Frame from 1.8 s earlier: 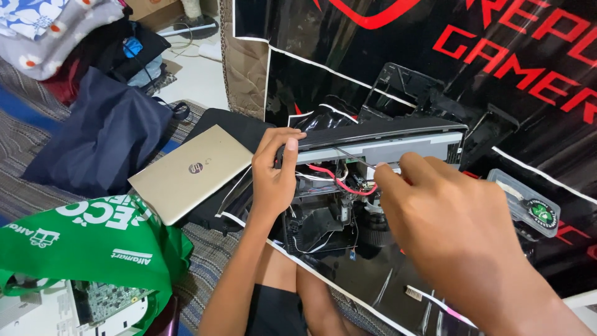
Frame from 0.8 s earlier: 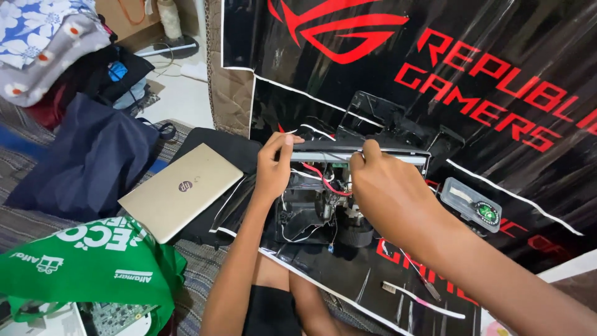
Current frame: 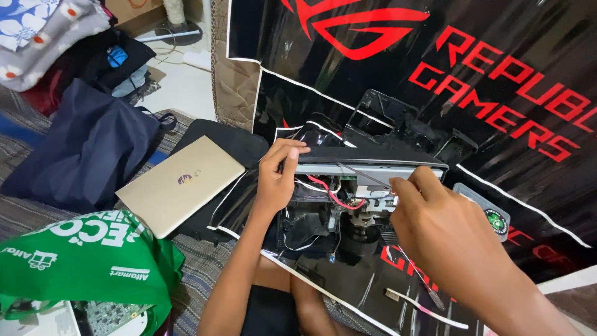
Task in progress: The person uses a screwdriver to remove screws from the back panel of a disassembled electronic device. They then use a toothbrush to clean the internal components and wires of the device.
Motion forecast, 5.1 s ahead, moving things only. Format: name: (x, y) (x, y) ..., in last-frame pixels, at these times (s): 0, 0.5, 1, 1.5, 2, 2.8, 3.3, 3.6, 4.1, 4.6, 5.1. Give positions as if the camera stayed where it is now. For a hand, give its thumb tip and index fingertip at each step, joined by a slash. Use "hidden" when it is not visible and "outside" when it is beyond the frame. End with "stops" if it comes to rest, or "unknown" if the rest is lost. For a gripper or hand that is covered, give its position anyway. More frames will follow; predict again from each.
opened black projector chassis: (354, 198) (353, 198) (346, 186) (333, 184) (344, 181) (344, 181) (344, 181) (344, 181) (344, 181) (344, 181) (333, 181)
long red-handled screwdriver: (386, 186) (388, 184) (434, 231) (417, 282) (436, 300) (397, 320) (406, 314) (406, 314) (402, 313) (400, 306) (403, 293)
left hand: (295, 151)/(311, 152) (293, 149)/(308, 150) (293, 131)/(297, 139) (288, 132)/(283, 150) (360, 267)/(362, 255) (381, 256)/(384, 254) (387, 243)/(393, 246) (382, 245)/(386, 249) (381, 246)/(384, 250) (391, 250)/(398, 251) (295, 148)/(265, 153)
right hand: (401, 205)/(399, 187) (406, 210)/(405, 198) (457, 256)/(444, 242) (435, 306)/(427, 295) (449, 326)/(443, 314) outside outside (417, 332)/outside (414, 331)/outside (408, 323)/(407, 329) (410, 313)/(409, 319)

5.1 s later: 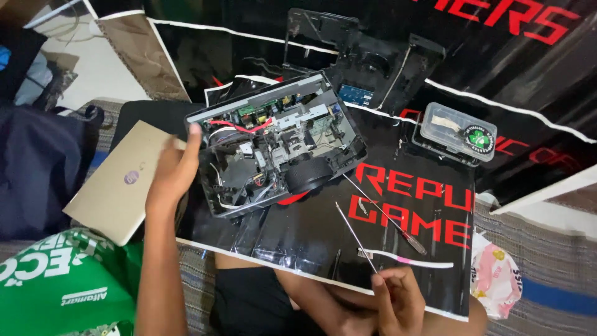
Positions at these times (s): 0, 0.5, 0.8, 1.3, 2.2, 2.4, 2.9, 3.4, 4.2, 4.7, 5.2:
opened black projector chassis: (275, 144) (275, 144) (278, 140) (295, 172) (325, 169) (325, 170) (326, 170) stops
long red-handled screwdriver: (368, 257) (361, 252) (375, 253) (395, 246) (376, 236) (367, 221) (354, 200) (346, 190) (341, 186) (342, 185) (336, 185)
left hand: (195, 125)/(177, 136) (198, 137)/(206, 135) (200, 118)/(200, 101) (206, 175)/(185, 135) (246, 154)/(246, 139) stops
right hand: (377, 277)/(377, 283) (368, 270)/(366, 276) (382, 273)/(382, 282) (408, 273)/(410, 273) (403, 267)/(398, 270) (389, 246)/(392, 252) (375, 219)/(372, 224) (361, 206)/(365, 210) (354, 199)/(361, 208) (357, 198)/(360, 205) (350, 200)/(354, 202)

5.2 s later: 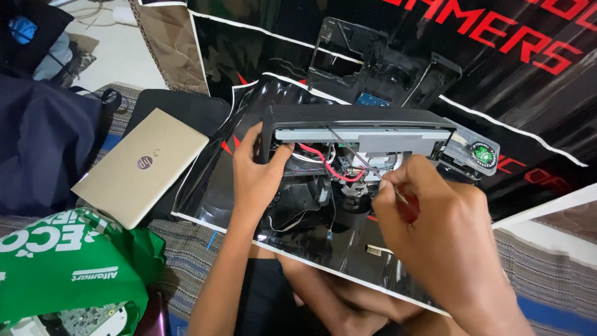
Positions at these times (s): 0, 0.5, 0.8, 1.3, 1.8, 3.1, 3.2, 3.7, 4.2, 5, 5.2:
long red-handled screwdriver: (378, 174) (371, 174) (367, 181) (368, 175) (376, 177) (376, 182) (376, 184) (373, 189) (366, 187) (362, 181) (371, 174)
right hand: (390, 188)/(393, 190) (379, 188)/(395, 204) (370, 197)/(378, 196) (378, 191)/(388, 195) (400, 192)/(400, 218) (386, 197)/(395, 203) (374, 194)/(406, 226) (374, 205)/(405, 226) (383, 204)/(407, 229) (368, 202)/(392, 224) (385, 178)/(406, 214)

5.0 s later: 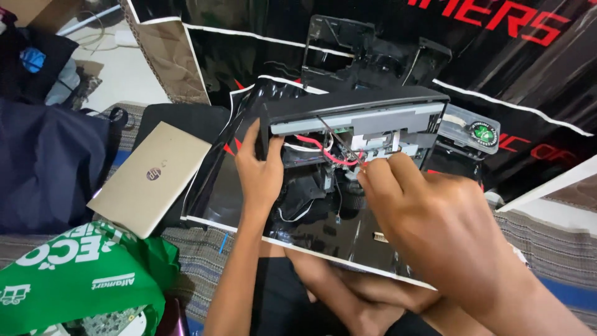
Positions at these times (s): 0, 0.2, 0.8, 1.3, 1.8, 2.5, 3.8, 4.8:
opened black projector chassis: (349, 147) (349, 148) (338, 145) (334, 148) (338, 154) (344, 154) (354, 151) (320, 131)
long red-handled screwdriver: (357, 160) (366, 153) (346, 133) (333, 144) (344, 138) (352, 152) outside (493, 166)
left hand: (278, 133)/(273, 113) (278, 132)/(273, 113) (271, 123)/(271, 109) (267, 131)/(267, 117) (274, 131)/(274, 114) (277, 129)/(276, 115) (267, 136)/(277, 114) (254, 103)/(240, 130)
right hand: (365, 179)/(391, 198) (380, 154)/(404, 188) (351, 135)/(379, 142) (327, 154)/(359, 150) (354, 146)/(388, 167) (347, 165)/(381, 166) outside (480, 179)/(472, 175)

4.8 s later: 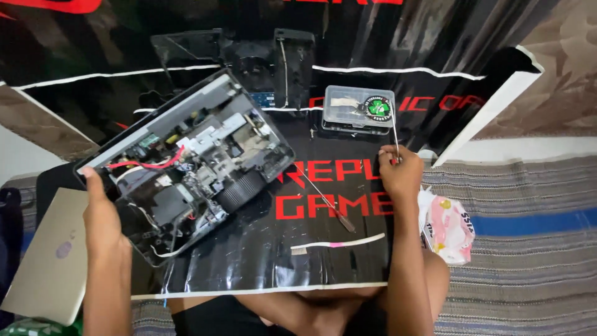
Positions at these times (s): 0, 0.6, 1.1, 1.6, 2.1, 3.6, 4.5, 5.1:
long red-handled screwdriver: (396, 138) (365, 126) (369, 122) (364, 127) (355, 135) (341, 152) (341, 149) (341, 144)
left hand: (86, 167)/(107, 189) (110, 174)/(115, 189) (118, 177)/(126, 195) (159, 180)/(162, 193) (306, 157)/(311, 153) (293, 149)/(297, 149) (296, 151)/(295, 131) (124, 181)/(107, 191)
right hand: (387, 154)/(380, 152) (352, 132)/(365, 146) (360, 131)/(363, 133) (353, 138)/(344, 141) (317, 158)/(316, 157) (348, 156)/(347, 161) (348, 155)/(344, 156) (355, 154)/(342, 161)

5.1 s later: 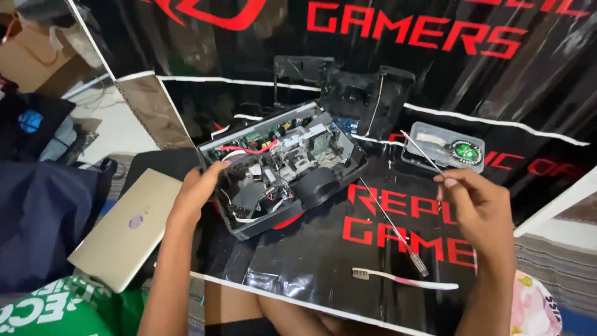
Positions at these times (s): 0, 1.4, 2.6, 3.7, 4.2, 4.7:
opened black projector chassis: (283, 168) (294, 178) stops
long red-handled screwdriver: (438, 169) (275, 223) (260, 215) (258, 238) (262, 245) (248, 238)
left hand: (227, 160)/(203, 169) (228, 218)/(208, 179) (221, 218)/(208, 178) (222, 220)/(210, 182) stops
right hand: (452, 182)/(436, 187) (299, 231)/(290, 231) (294, 223)/(274, 221) (264, 247)/(270, 229) (258, 237)/(285, 245) (219, 266)/(256, 262)

